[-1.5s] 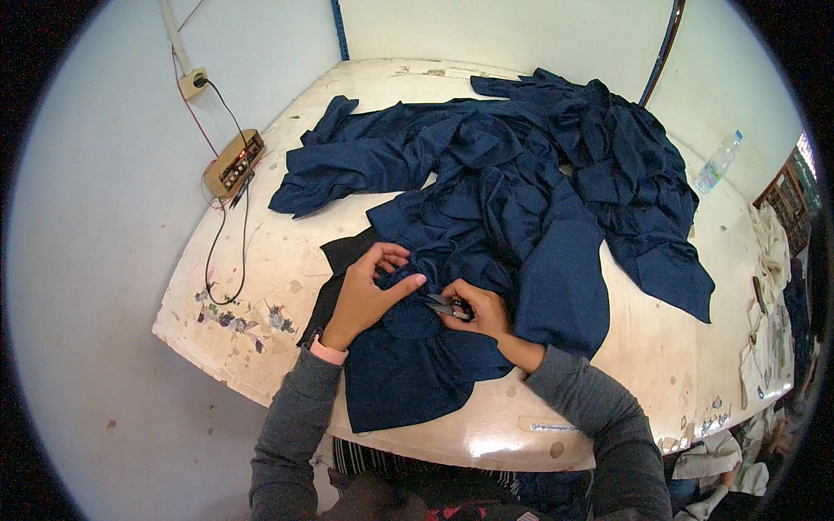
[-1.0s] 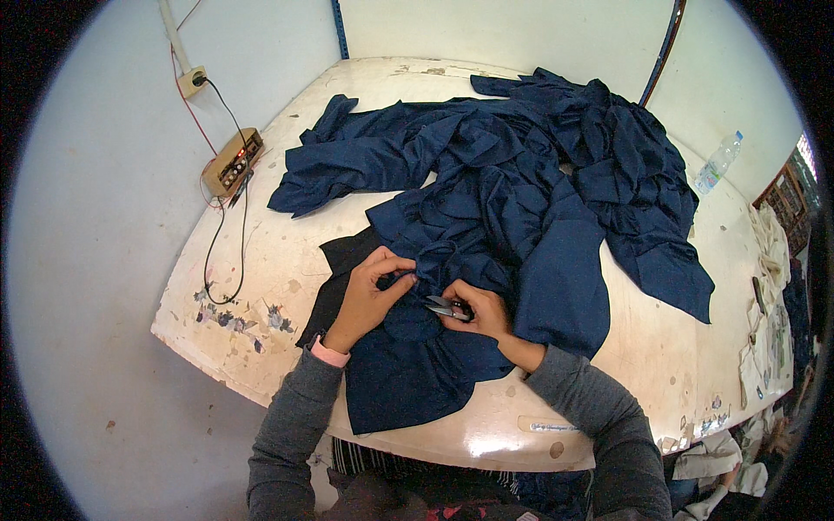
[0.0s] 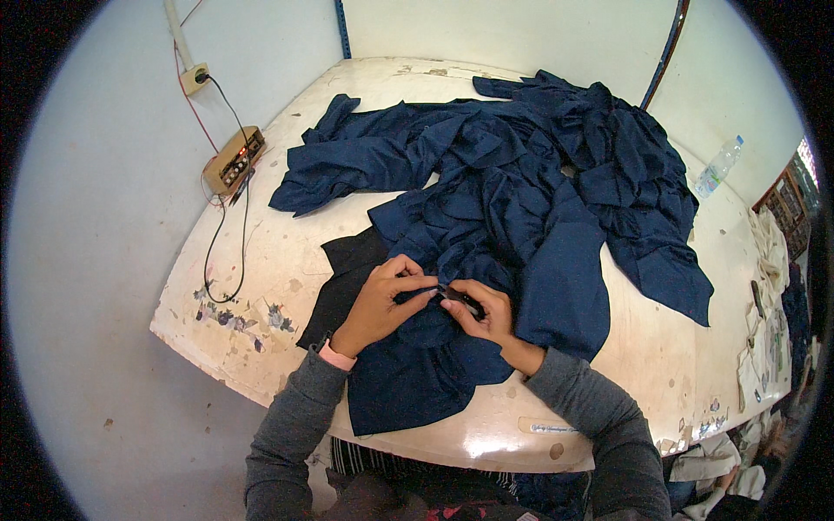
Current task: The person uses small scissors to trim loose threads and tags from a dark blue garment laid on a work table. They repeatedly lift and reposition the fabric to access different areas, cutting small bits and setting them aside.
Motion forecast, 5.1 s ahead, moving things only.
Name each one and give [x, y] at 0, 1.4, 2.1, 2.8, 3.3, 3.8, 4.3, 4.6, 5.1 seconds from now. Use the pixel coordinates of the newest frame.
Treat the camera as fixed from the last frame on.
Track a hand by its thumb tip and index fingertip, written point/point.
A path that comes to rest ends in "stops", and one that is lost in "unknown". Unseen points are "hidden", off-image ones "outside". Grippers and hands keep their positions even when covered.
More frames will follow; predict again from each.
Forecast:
small black thread snips: [461, 300] [466, 306] [477, 306] [472, 306] [499, 305] [463, 304] [505, 302] [497, 293] [493, 287]
dark blue garment: [438, 315] [439, 316] [441, 320] [434, 310] [470, 303] [447, 309] [469, 293] stops
left hand: [431, 298]/[436, 282] [438, 314]/[429, 303] [441, 319]/[437, 304] [439, 309]/[436, 294] [457, 316]/[459, 304] [446, 309]/[447, 295] [474, 282]/[474, 267] [469, 280]/[469, 264] [468, 286]/[471, 270]
right hand: [443, 300]/[447, 287] [447, 308]/[448, 300] [454, 302]/[453, 302] [447, 312]/[456, 293] [478, 306]/[477, 296] [468, 305]/[461, 287] [477, 294]/[476, 294] [479, 290]/[491, 278] [479, 285]/[483, 275]

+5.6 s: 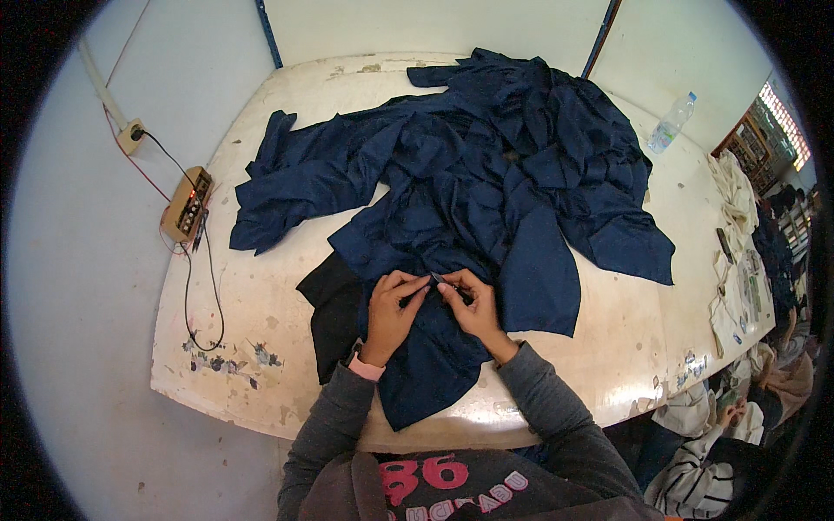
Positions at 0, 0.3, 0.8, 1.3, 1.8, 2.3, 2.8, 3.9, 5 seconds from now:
small black thread snips: [453, 288] [463, 293] [473, 288] [473, 280] [475, 301] [474, 298] hidden hidden [453, 259]
dark blue garment: [434, 297] [435, 298] [433, 300] [435, 294] [423, 293] [429, 298] [437, 301] [427, 297] [417, 286]
left hand: [424, 291]/[426, 276] [411, 291]/[422, 284] [390, 290]/[399, 284] [419, 296]/[393, 247] [371, 267]/[362, 251] [403, 292]/[413, 276] [416, 295]/[420, 286] [412, 296]/[418, 284] [389, 271]/[389, 252]
right hand: [439, 286]/[441, 279] [439, 292]/[456, 260] [444, 281]/[451, 274] [454, 276]/[459, 269] [449, 294]/[458, 276] [445, 293]/[463, 283] [601, 504]/[601, 503] [568, 494]/[577, 485] [435, 249]/[439, 241]

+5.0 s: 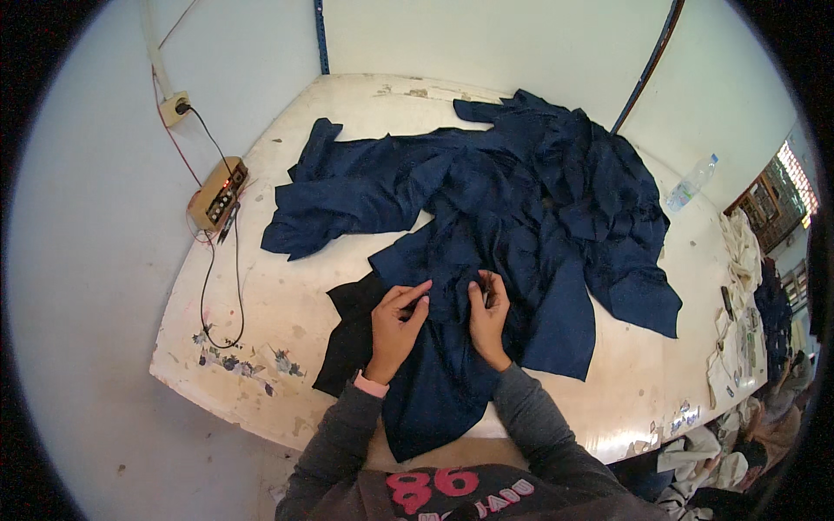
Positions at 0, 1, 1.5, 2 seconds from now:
small black thread snips: [485, 294] [455, 310] stops
left hand: [427, 298]/[429, 280] [432, 305]/[422, 288] [438, 309]/[429, 291] [426, 307]/[428, 301]
right hand: [470, 282]/[474, 275] [444, 310]/[439, 291] stops

